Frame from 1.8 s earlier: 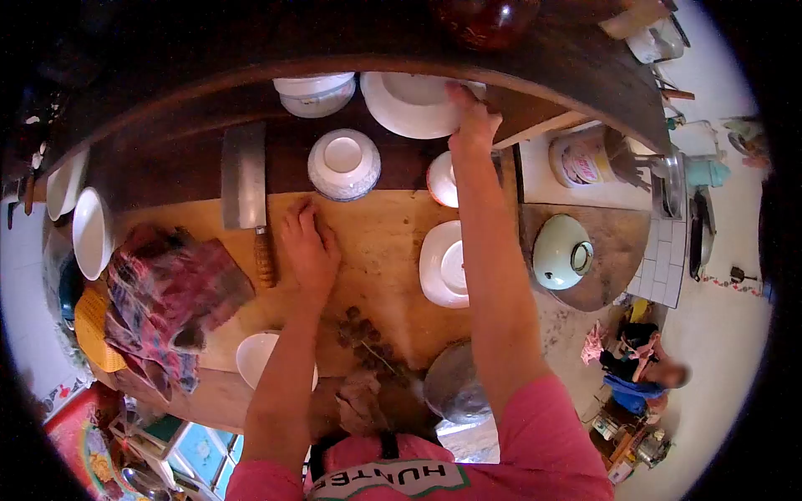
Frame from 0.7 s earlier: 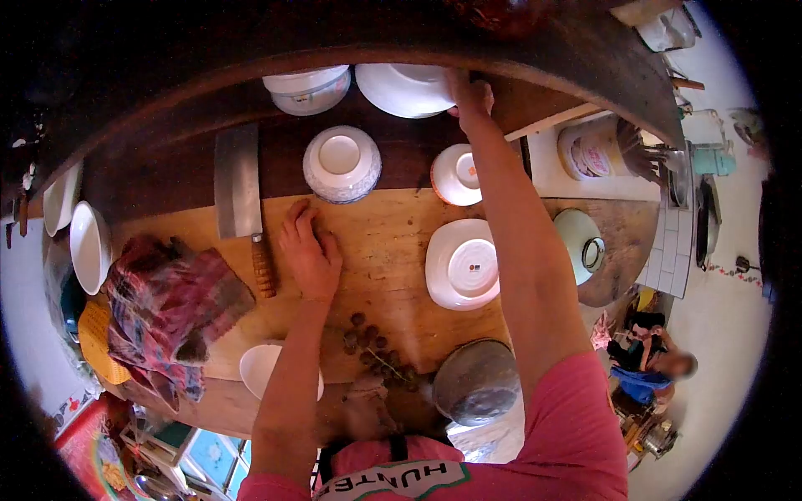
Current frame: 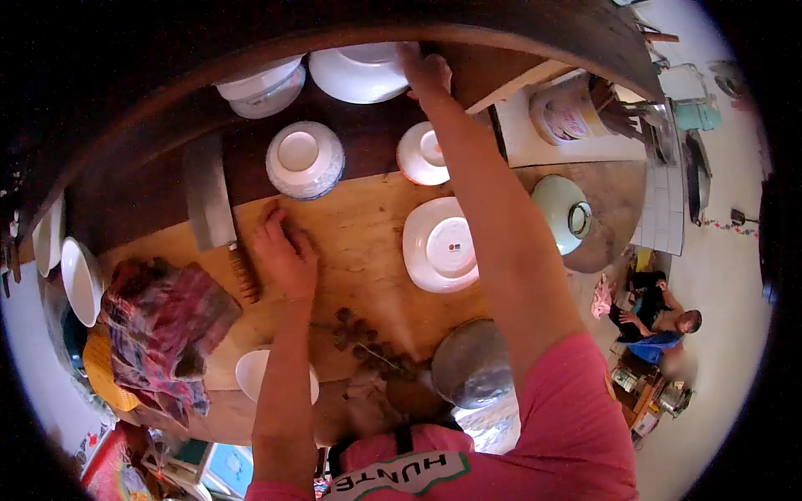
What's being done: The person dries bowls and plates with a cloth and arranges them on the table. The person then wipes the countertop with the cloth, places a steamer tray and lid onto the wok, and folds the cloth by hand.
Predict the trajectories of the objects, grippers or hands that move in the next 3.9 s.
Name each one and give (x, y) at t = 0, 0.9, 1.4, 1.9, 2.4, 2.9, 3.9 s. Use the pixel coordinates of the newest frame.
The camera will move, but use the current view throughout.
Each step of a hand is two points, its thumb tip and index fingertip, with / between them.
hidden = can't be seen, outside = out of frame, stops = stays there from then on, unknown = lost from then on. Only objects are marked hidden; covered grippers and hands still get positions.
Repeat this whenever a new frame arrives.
small white bowl with red pattern: (426, 153) (426, 153) (404, 160) (358, 215) (347, 232) (347, 232) hidden
blue-patterned white bowl: (305, 159) (305, 159) (305, 159) (305, 159) (305, 159) (299, 157) (352, 221)
right hand: (394, 47)/(415, 61) (441, 193)/(468, 142) (395, 185)/(412, 122) (350, 240)/(368, 168) (295, 202)/(295, 118) (288, 203)/(273, 134) (352, 267)/(332, 187)

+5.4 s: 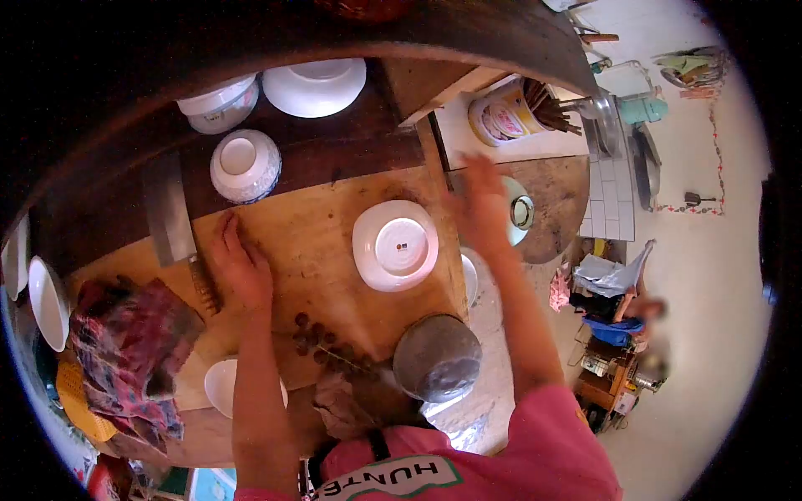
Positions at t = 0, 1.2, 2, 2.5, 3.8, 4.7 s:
pale green enamel bowl: (513, 210) (393, 245) (364, 160) (372, 155) stops
plain white bowl: (238, 388) (238, 388) (238, 388) (246, 388) (297, 209) (271, 275)
left hand: (243, 241)/(234, 216) (246, 244)/(236, 216) (245, 246)/(231, 222) (178, 377)/(171, 362) (233, 334)/(234, 322) (240, 360)/(250, 354)
right hand: (446, 192)/(463, 155) (407, 275)/(405, 232) (367, 168)/(372, 120) (281, 395)/(281, 365) (306, 234)/(338, 174) (315, 296)/(319, 265)

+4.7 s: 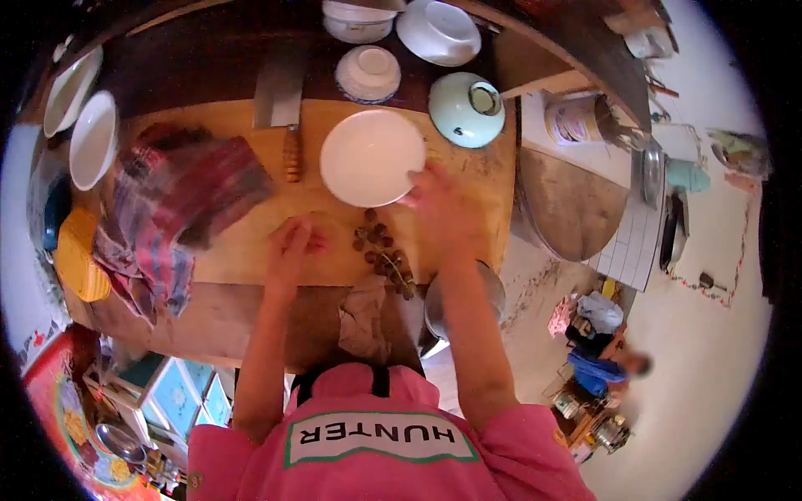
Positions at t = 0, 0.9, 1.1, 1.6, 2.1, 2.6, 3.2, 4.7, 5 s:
plain white bowl: (372, 158) (355, 160) stops
small brown cloth: (363, 318) (364, 304) (366, 308) (421, 379) (480, 370) (478, 445) outside (315, 474) (315, 468)
left hand: (306, 226)/(315, 226) (382, 349)/(382, 316) (380, 343)/(382, 315) (425, 409)/(440, 398) (492, 383)/(496, 379) (471, 475)/(473, 449) outside (346, 491)/(341, 487) (347, 467)/(346, 462)
right hand: (408, 184)/(412, 167) (458, 252)/(456, 233) (503, 327)/(501, 315) (504, 370)/(502, 362) (515, 410)/(513, 404) (489, 459)/(484, 442) outside (328, 500)/(316, 498) outside

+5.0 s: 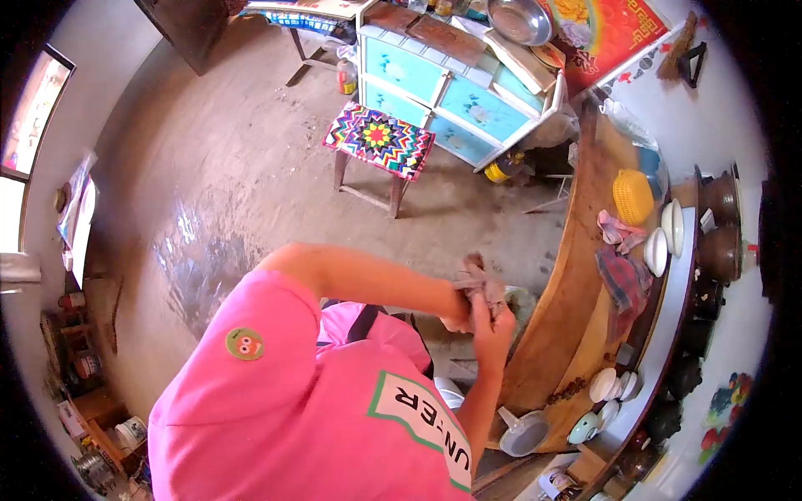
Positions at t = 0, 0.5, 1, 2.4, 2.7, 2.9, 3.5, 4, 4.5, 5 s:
small brown cloth: (480, 286) (521, 300) (519, 266) (466, 362) (450, 417) (410, 487) outside outside outside outside
left hand: (463, 326)/(465, 325) (496, 283)/(507, 260) (519, 274)/(532, 284) (496, 281)/(489, 288) (475, 346)/(471, 352) (432, 432)/(430, 425) outside/(364, 497) outside outside outside
right hand: (477, 301)/(481, 284) (527, 305)/(532, 291) (525, 280)/(533, 266) (444, 417)/(456, 413) (449, 462)/(454, 455) (416, 485)/(413, 477) outside outside outside outside

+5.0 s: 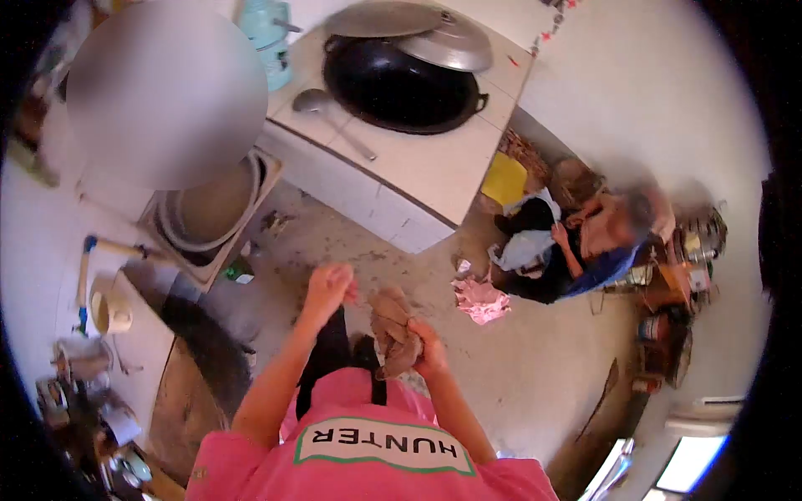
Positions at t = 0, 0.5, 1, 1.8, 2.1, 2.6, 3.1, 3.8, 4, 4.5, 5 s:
small brown cloth: (395, 331) (479, 213) (448, 148) (466, 144) (369, 145) (285, 105) (462, 176) (463, 166) (489, 132) (479, 161) (436, 181)
metal ladle: (331, 120) (331, 120) (330, 117) (328, 111) (294, 129) (242, 149) (258, 134) (296, 123) (297, 122) (308, 106) (328, 94)
left hand: (350, 272)/(351, 272) (361, 153)/(355, 164) (355, 153)/(348, 159) (343, 137)/(341, 138) (297, 155)/(297, 157) (256, 205)/(257, 203) (252, 180)/(254, 178) (289, 161)/(292, 160) (293, 155)/(295, 155) (304, 137)/(305, 137) (329, 121)/(330, 121)
right hand: (414, 322)/(403, 315) (491, 213)/(492, 208) (453, 169)/(448, 154) (469, 167)/(465, 150) (368, 167)/(362, 149) (276, 118)/(273, 103) (447, 198)/(453, 178) (457, 188)/(462, 169) (484, 148)/(488, 135) (471, 180)/(479, 167) (428, 203)/(433, 185)

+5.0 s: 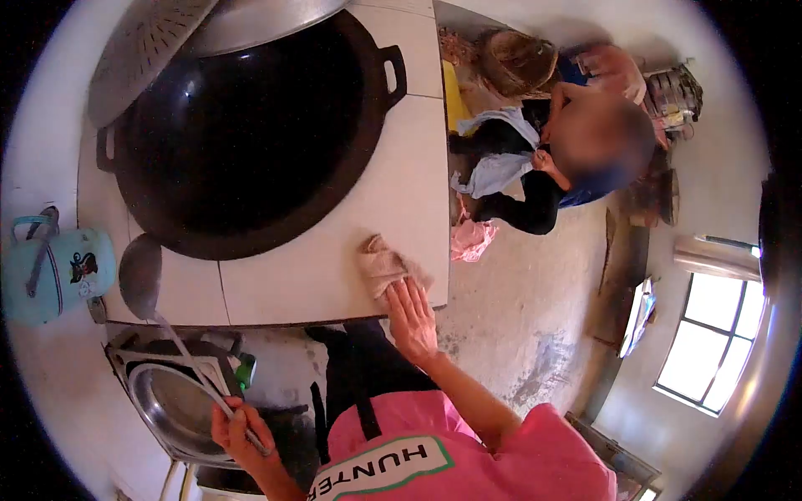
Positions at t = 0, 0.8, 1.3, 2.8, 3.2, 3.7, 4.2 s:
small brown cloth: (390, 269) (301, 256) (351, 208) (283, 285) (456, 298) (153, 486) (209, 404)
metal ladle: (175, 338) (162, 368) (175, 377) (193, 434) (195, 433) (231, 472) (222, 449)
left hand: (235, 410)/(233, 400) (223, 433)/(219, 425) (238, 436)/(231, 427) (252, 475)/(249, 471) (269, 486)/(261, 479) outside/(270, 495) outside/(263, 495)
right hand: (399, 313)/(392, 288) (272, 290)/(269, 263) (379, 211)/(357, 202) (321, 313)/(299, 301) (471, 290)/(465, 271) (200, 493)/(172, 499) (186, 373)/(182, 381)

